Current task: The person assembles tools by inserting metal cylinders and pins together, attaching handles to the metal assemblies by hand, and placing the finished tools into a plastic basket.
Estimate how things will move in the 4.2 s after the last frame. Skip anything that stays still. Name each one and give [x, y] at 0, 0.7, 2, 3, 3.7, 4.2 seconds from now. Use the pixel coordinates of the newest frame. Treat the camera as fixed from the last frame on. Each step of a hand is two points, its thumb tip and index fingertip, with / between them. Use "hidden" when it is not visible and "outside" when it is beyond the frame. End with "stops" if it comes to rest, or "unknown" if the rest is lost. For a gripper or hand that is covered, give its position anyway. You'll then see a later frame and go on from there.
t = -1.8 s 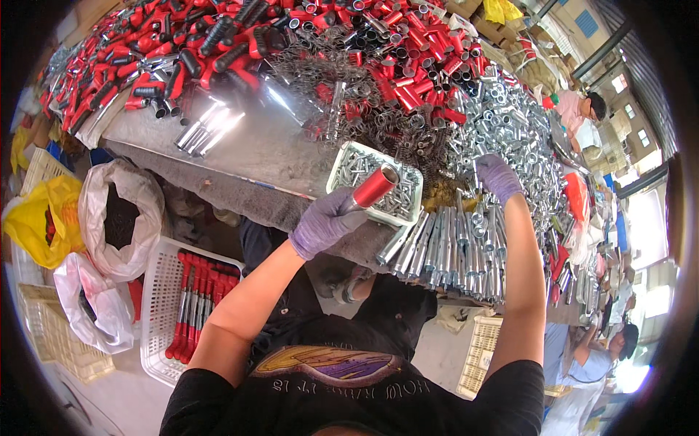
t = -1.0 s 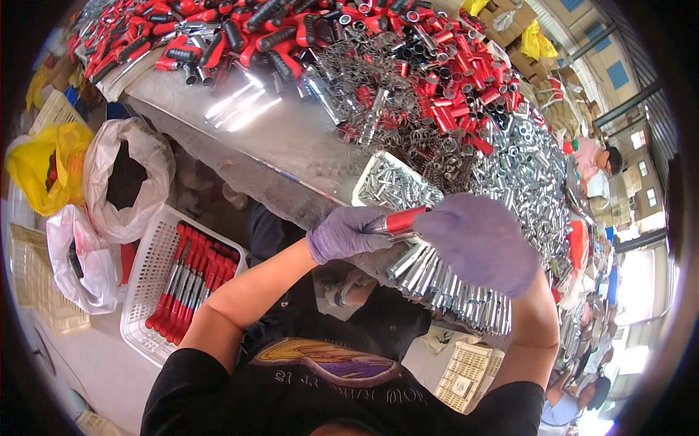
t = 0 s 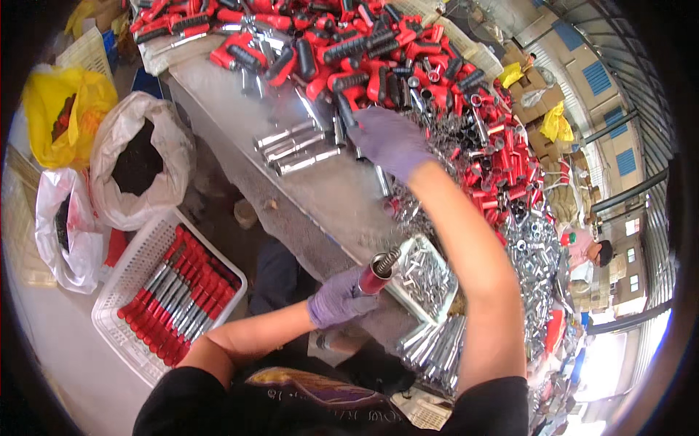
metal barrel with red sleeve: [371, 281] [411, 276] [433, 341] [405, 359] [404, 356] [411, 341]
coil spring: [387, 262] [439, 263] hidden hidden hidden hidden
red and black pistol-grip handle: [349, 113] [541, 279] [486, 355] [441, 393] [429, 396] [445, 379]
left hand: [380, 304]/[380, 281] [403, 301]/[406, 281] [419, 347]/[424, 326] [394, 358]/[404, 340] [387, 339]/[401, 335] [389, 334]/[400, 319]
right hand: [361, 129]/[369, 122] [532, 301]/[553, 253] [474, 370]/[484, 347] [435, 403]/[450, 376] [421, 407]/[432, 386] [433, 392]/[439, 378]

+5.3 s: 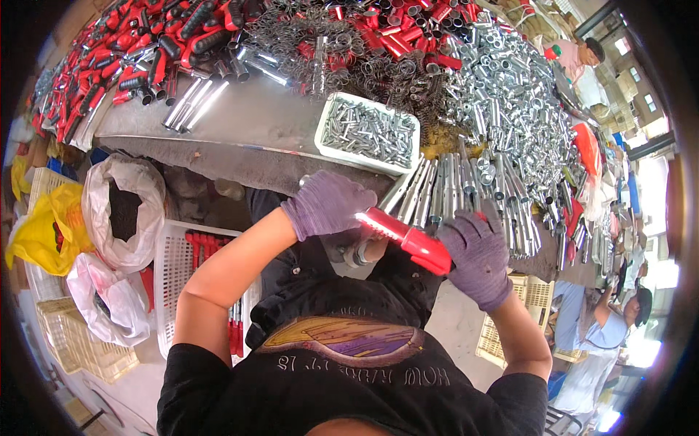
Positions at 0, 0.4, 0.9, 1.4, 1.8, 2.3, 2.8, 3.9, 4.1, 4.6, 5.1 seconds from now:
metal barrel with red sleeve: [374, 219] [367, 211] [335, 162] [349, 178] [360, 189] [366, 189] [363, 187] [366, 183] [364, 191] [367, 192] [366, 199]
red and black pistol-grip handle: [430, 253] [430, 246] [324, 227] [317, 236] [308, 240] [310, 239] [312, 238] [310, 235] [309, 236] [307, 238] hidden
metal nozzle piece: hidden hidden hidden hidden [430, 108] [391, 167] [386, 169] [391, 167] [391, 171] [391, 178] [392, 184]
left hand: [357, 212]/[360, 203] [352, 203]/[357, 191] [353, 169]/[349, 161] [361, 198]/[359, 182] [367, 204]/[366, 175] [372, 206]/[375, 194] [372, 207]/[373, 194] [370, 204]/[372, 193] [370, 211]/[374, 194] [372, 212]/[376, 195] [370, 221]/[368, 205]
right hand: [427, 264]/[441, 232] [415, 272]/[429, 242] [427, 119]/[429, 115] [451, 93]/[453, 90] [447, 104]/[436, 94] [403, 161]/[402, 155] [392, 158]/[393, 150] [402, 166]/[390, 150] [391, 190]/[386, 171] [390, 185]/[383, 165] [385, 201]/[401, 185]

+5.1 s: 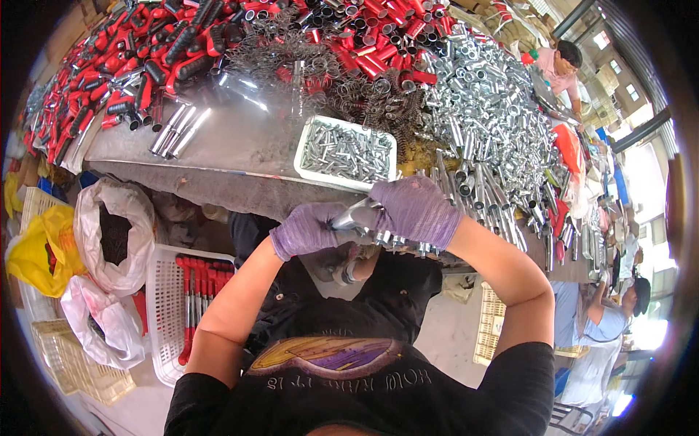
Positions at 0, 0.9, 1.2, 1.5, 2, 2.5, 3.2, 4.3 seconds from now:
metal barrel with red sleeve: [347, 218] [326, 273] [321, 288] [349, 274] [346, 298] [345, 291] hidden hidden
red and black pistol-grip handle: hidden hidden [359, 322] [360, 303] [353, 303] [349, 303] hidden hidden
metal nozzle piece: [371, 203] [294, 239] [277, 247] hidden hidden hidden hidden hidden
left hand: [353, 239]/[351, 224] [360, 290]/[361, 255] [308, 254]/[314, 255] [342, 241]/[348, 242] [360, 258]/[364, 258] [363, 277]/[368, 274] [372, 295]/[380, 288] [358, 303]/[364, 297]
right hand: [365, 220]/[381, 202] [323, 285]/[322, 275] [333, 311]/[336, 266] [347, 313]/[359, 280] [344, 308]/[352, 290] [343, 311]/[350, 284] [342, 285]/[343, 272] [325, 294]/[326, 278]

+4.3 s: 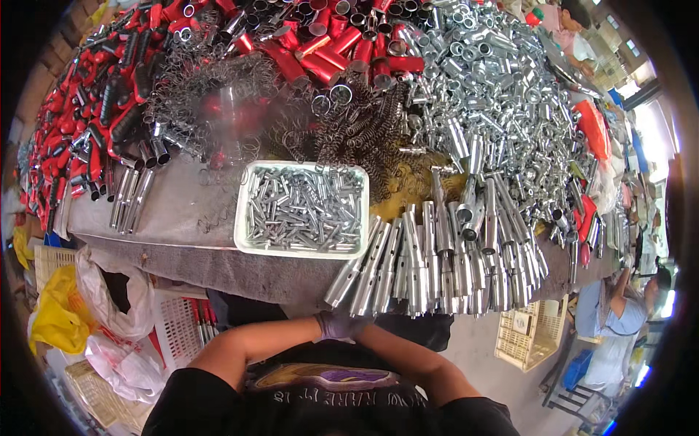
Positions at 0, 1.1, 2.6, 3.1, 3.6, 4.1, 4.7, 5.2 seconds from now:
metal barrel with red sleeve: hidden [340, 320] [154, 370] [180, 355] [169, 376] [152, 379] [205, 369] [218, 333]
red and black pistol-grip handle: hidden [370, 382] [210, 396] [232, 384] [239, 403] [219, 407] [235, 380] [214, 305]
metal nozzle piece: hidden hidden [117, 338] [143, 320] [128, 357] [114, 350] [182, 369] hidden
left hand: [361, 332]/[368, 323] [296, 254]/[303, 250] [98, 331]/[107, 337] [120, 300]/[125, 305] [104, 336]/[110, 344] [89, 334]/[103, 344] [221, 370]/[204, 355] [234, 314]/[220, 304]
right hand: [330, 316]/[331, 297] [361, 367]/[353, 365] [210, 402]/[201, 380] [238, 382]/[214, 380] [221, 394]/[227, 370] [218, 420]/[211, 381] [217, 378]/[224, 362] [250, 359]/[256, 347]

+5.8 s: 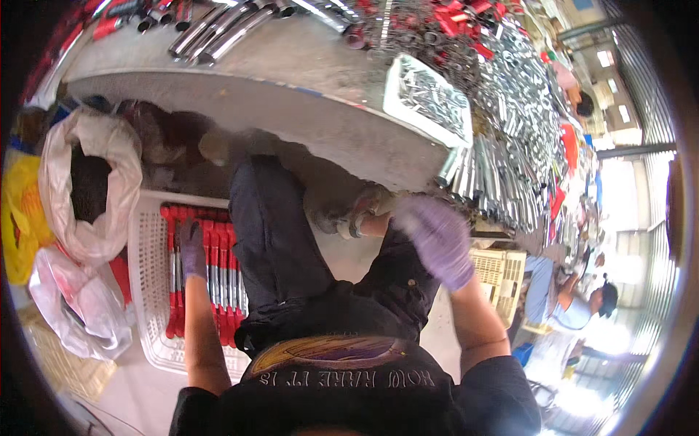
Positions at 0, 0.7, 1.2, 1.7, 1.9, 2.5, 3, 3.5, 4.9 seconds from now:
slim metal cylinder with holes: hidden [478, 177] [428, 144] [386, 103] [382, 99] [359, 82] [304, 134] [417, 154] hidden
chrome outer tube: [236, 35] [236, 35] [236, 35] [236, 35] [236, 35] [236, 35] [257, 26] [480, 91] [401, 187]
left hand: [200, 233]/[196, 219] [447, 201]/[442, 187] [439, 168]/[427, 142] [392, 117]/[378, 107] [386, 114]/[371, 108] [365, 105]/[351, 87] [295, 149]/[300, 146] [414, 179]/[402, 169] [401, 207]/[391, 194]
right hand: [408, 217]/[405, 203] [489, 181]/[492, 162] [475, 114]/[474, 103] [512, 91]/[514, 88] [516, 79]/[518, 73] outside [289, 26]/[273, 8] [505, 63]/[483, 47] [413, 91]/[406, 88]

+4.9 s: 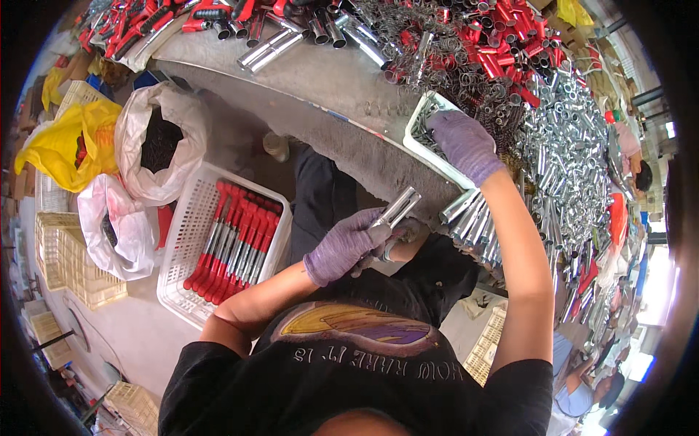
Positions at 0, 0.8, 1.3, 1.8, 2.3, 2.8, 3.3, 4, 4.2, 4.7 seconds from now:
chrome outer tube: [395, 211] [387, 195] [398, 204] [409, 213] [360, 200] [375, 203] [400, 241] [353, 221] [341, 212] [358, 122]
small metal pin: hidden [411, 185] [401, 214] hidden hidden hidden hidden hidden hidden hidden
red metal sleeve: hidden hidden hidden hidden hidden [527, 97] [425, 224] [377, 206] [364, 197] [397, 108]
coil spring: hidden hidden hidden hidden hidden hidden hidden hidden [470, 98] [425, 76]
left hand: [387, 228]/[393, 218] [384, 213]/[387, 203] [399, 228]/[395, 201] [404, 237]/[411, 211] [356, 216]/[358, 215] [367, 219]/[370, 216] [413, 246]/[418, 241] [371, 224]/[384, 207] [358, 216]/[371, 195] [390, 139]/[387, 94]
right hand: [442, 130]/[438, 126] [420, 188]/[419, 178] [412, 216]/[412, 194] [480, 104]/[478, 98] [485, 67]/[488, 49] [530, 109]/[536, 78] [436, 239]/[428, 200] [460, 128]/[464, 109] [469, 112]/[470, 94] [413, 74]/[414, 65]

